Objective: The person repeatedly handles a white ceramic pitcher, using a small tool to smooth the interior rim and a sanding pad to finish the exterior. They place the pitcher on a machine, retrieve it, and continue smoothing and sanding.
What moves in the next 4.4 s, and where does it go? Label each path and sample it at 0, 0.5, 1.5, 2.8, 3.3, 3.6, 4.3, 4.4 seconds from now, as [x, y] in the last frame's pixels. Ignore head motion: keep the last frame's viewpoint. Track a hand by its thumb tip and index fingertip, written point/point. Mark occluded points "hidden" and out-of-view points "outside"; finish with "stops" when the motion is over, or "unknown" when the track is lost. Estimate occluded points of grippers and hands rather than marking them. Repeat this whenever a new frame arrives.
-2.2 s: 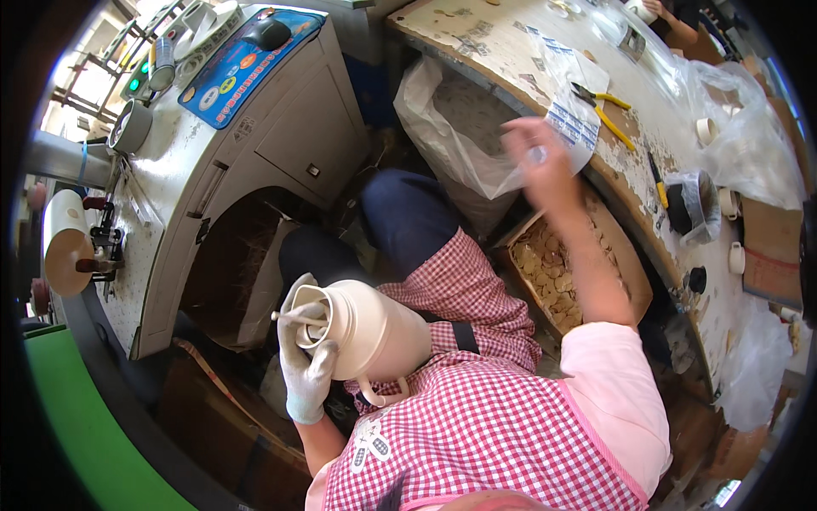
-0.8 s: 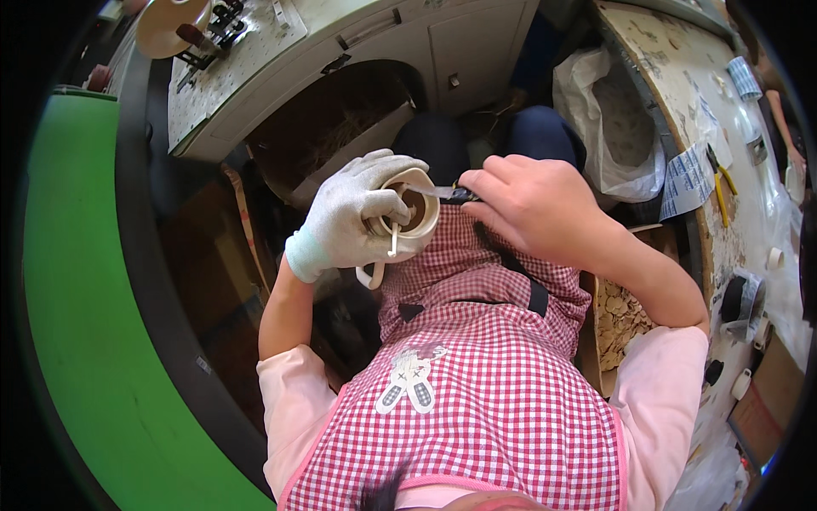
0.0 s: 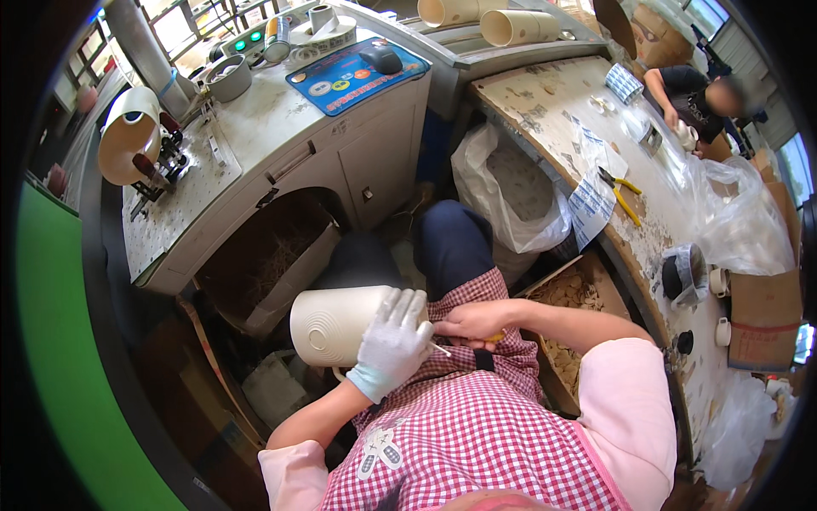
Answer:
white pitcher: [354, 326] [326, 319] [248, 260] [221, 303] [250, 285] [249, 276] [340, 287] [351, 286]
yellow and black trimming knife: [475, 337] [443, 337] [644, 213] [646, 226] stops
translucent white sealing ring: hidden hidden hidden hidden hidden [527, 208] [466, 227] [436, 244]
left hand: [428, 343]/[421, 329] [395, 331]/[382, 328] [241, 270]/[231, 271] [181, 329]/[185, 329] [221, 315]/[213, 315] [252, 279]/[240, 284] [376, 303]/[308, 252] [387, 304]/[317, 250]
right hand: [434, 326]/[464, 347] [416, 326]/[437, 348] [643, 213]/[650, 216] [516, 203]/[515, 201] [533, 194]/[531, 203] [530, 200]/[527, 204] [462, 259]/[463, 250] [442, 288]/[434, 266]

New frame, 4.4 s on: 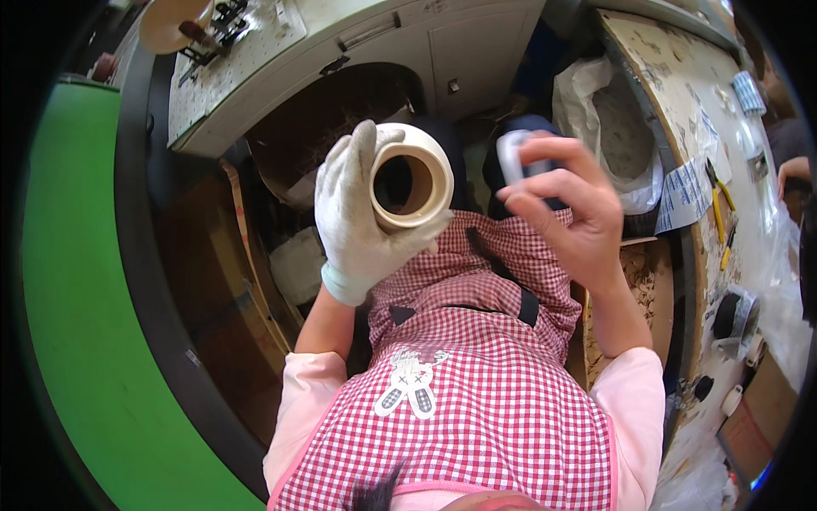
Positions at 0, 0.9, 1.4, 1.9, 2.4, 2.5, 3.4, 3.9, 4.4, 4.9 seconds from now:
white pitcher: [406, 176] [368, 170] [413, 139] [475, 192] [507, 200] [507, 200] [512, 179] [512, 172] [483, 172] [449, 184]
white pitcher: [176, 23] [176, 23] [176, 23] hidden outside outside hidden hidden hidden hidden
left hand: [443, 209]/[374, 124] [463, 220]/[427, 142] [367, 185]/[391, 153] [424, 224]/[451, 191] [447, 222]/[472, 204] [452, 225]/[473, 210] [474, 194]/[484, 192] [476, 184]/[482, 185] [422, 196]/[438, 180] [420, 218]/[427, 196]
right hand: [514, 212]/[512, 182] [462, 213]/[466, 196] outside outside outside outside outside outside [658, 226]/[654, 220] [590, 269]/[597, 270]

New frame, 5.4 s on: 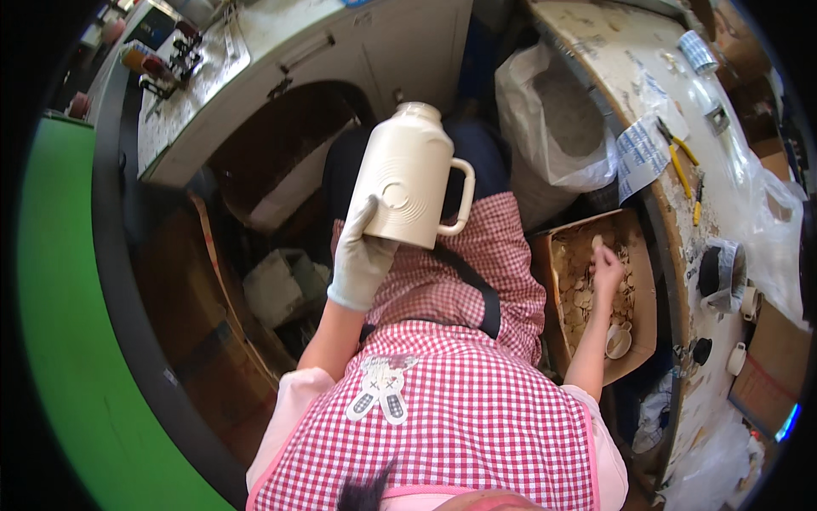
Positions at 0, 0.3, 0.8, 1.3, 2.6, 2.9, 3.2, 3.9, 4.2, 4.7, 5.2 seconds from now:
white pitcher: [405, 179] [411, 180] [407, 177] [410, 178] [399, 181] [403, 179] [404, 177] [409, 173] [408, 167] [394, 162] [386, 161]
yellow and black trimming knife: [698, 199] [698, 199] [698, 199] [698, 199] [698, 199] [698, 199] [698, 199] [698, 199] [698, 199] [708, 225] [415, 181]
small tan round disc: [597, 243] [466, 201] [426, 193] [430, 197] [406, 212] [406, 211] [402, 205] [399, 200] [392, 188] [380, 177] [393, 170]
left hand: [369, 199]/[380, 184] [393, 206]/[399, 188] [402, 210]/[406, 192] [405, 211]/[407, 191] [391, 219]/[390, 193] [394, 221]/[390, 192] [384, 213]/[385, 189] [395, 216]/[390, 192] [396, 191]/[384, 172] [372, 194]/[375, 176] [374, 186]/[383, 174]
right hand: [593, 244]/[591, 244] [479, 203]/[472, 207] [424, 202]/[439, 201] [441, 196]/[436, 192] [404, 202]/[443, 191] [411, 205]/[453, 189] [406, 197]/[447, 175] [406, 205]/[446, 176] [474, 158]/[490, 145] [706, 200]/[715, 208] [423, 196]/[398, 160]

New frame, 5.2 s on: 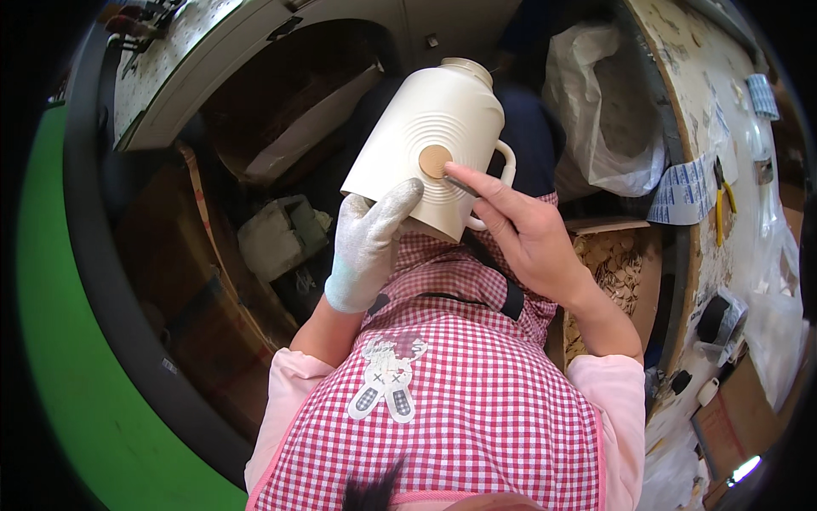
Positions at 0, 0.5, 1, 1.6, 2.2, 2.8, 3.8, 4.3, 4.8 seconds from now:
white pitcher: [428, 147] [427, 145] [421, 141] [451, 152] [476, 132] hidden hidden hidden hidden
yellow and black trimming knife: [465, 188] [512, 231] [551, 270] [586, 206] [616, 136] [534, 111] [537, 111] [545, 198] [439, 214]
small tan round disc: [435, 161] [444, 164] [438, 153] [427, 181] [473, 179] hidden hidden hidden hidden
left hand: [410, 183]/[419, 159] [427, 190]/[429, 166] [424, 179]/[425, 163] [424, 184]/[413, 155] [407, 163]/[360, 120] unknown
right hand: [470, 206]/[448, 158] [486, 216]/[453, 171] [468, 204]/[446, 159] [527, 129]/[560, 79] [591, 97]/[582, 77] [527, 107]/[530, 102] [530, 105]/[532, 100] [539, 151]/[532, 125] [441, 200]/[426, 179]

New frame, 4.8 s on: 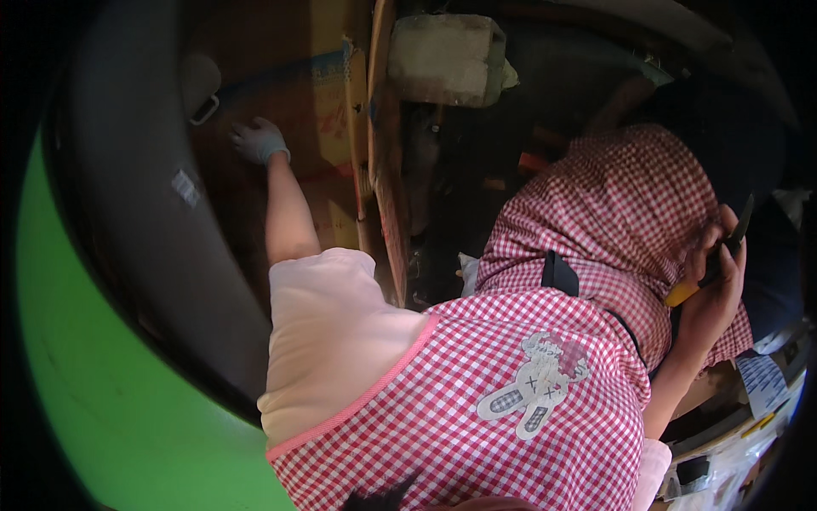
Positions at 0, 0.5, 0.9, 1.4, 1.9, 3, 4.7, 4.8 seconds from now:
white pitcher: [198, 87] [185, 105] [216, 74] outside [735, 309] [752, 378] [721, 213] [715, 210]
yellow and black trimming knife: [717, 258] [719, 240] [707, 222] [707, 242] [779, 330] [709, 369] [688, 339] [683, 334]
left hand: [253, 115]/[234, 120] [212, 81]/[199, 96] [223, 85]/[221, 95] [286, 93]/[296, 74] [658, 273]/[675, 254] [706, 404]/[755, 391] [690, 303]/[702, 298] [688, 303]/[696, 302]
right hand: [729, 250]/[723, 203] [723, 230]/[712, 198] [705, 213]/[697, 187] [722, 223]/[711, 195] [799, 319]/[795, 275] [734, 356]/[738, 321] [700, 300]/[674, 336] [689, 296]/[670, 333]

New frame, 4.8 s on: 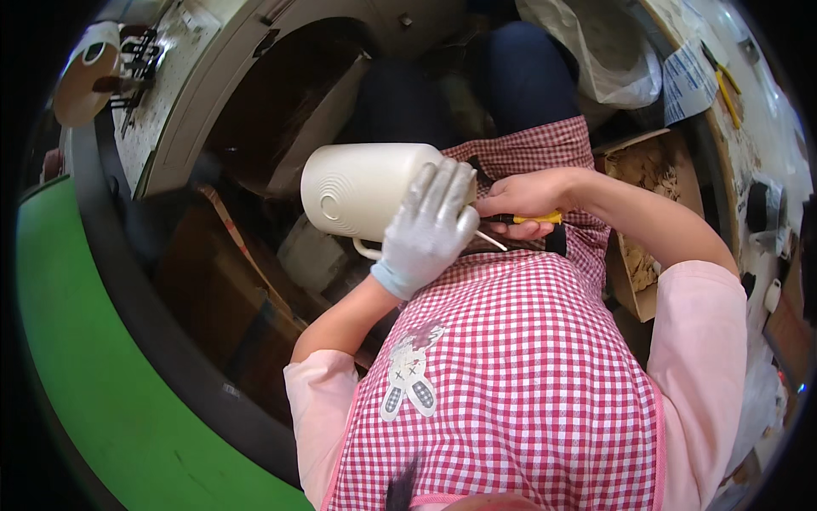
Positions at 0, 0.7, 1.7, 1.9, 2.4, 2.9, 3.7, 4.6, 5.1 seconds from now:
white pitcher: [374, 192] [261, 113] [322, 126] [322, 114] [409, 146] [411, 157] [464, 90] [476, 120] [494, 128]
yellow and black trimming knife: [513, 218] [658, 50] hidden hidden hidden hidden hidden hidden hidden
translucent white sealing ring: hidden hidden hidden [603, 34] [416, 155] hidden hidden hidden hidden
left hand: [464, 215]/[454, 211] [302, 116]/[252, 117] [281, 142]/[273, 166] [322, 142]/[249, 103] [469, 186]/[374, 82] [481, 199]/[411, 99] [392, 132]/[417, 90] [418, 171]/[441, 127] [426, 165]/[453, 137]
right hand: [473, 207]/[503, 232] [665, 28]/[645, 38] [612, 57]/[614, 54] [593, 39]/[597, 38] [461, 184]/[427, 164] [487, 193]/[470, 186] outside unknown

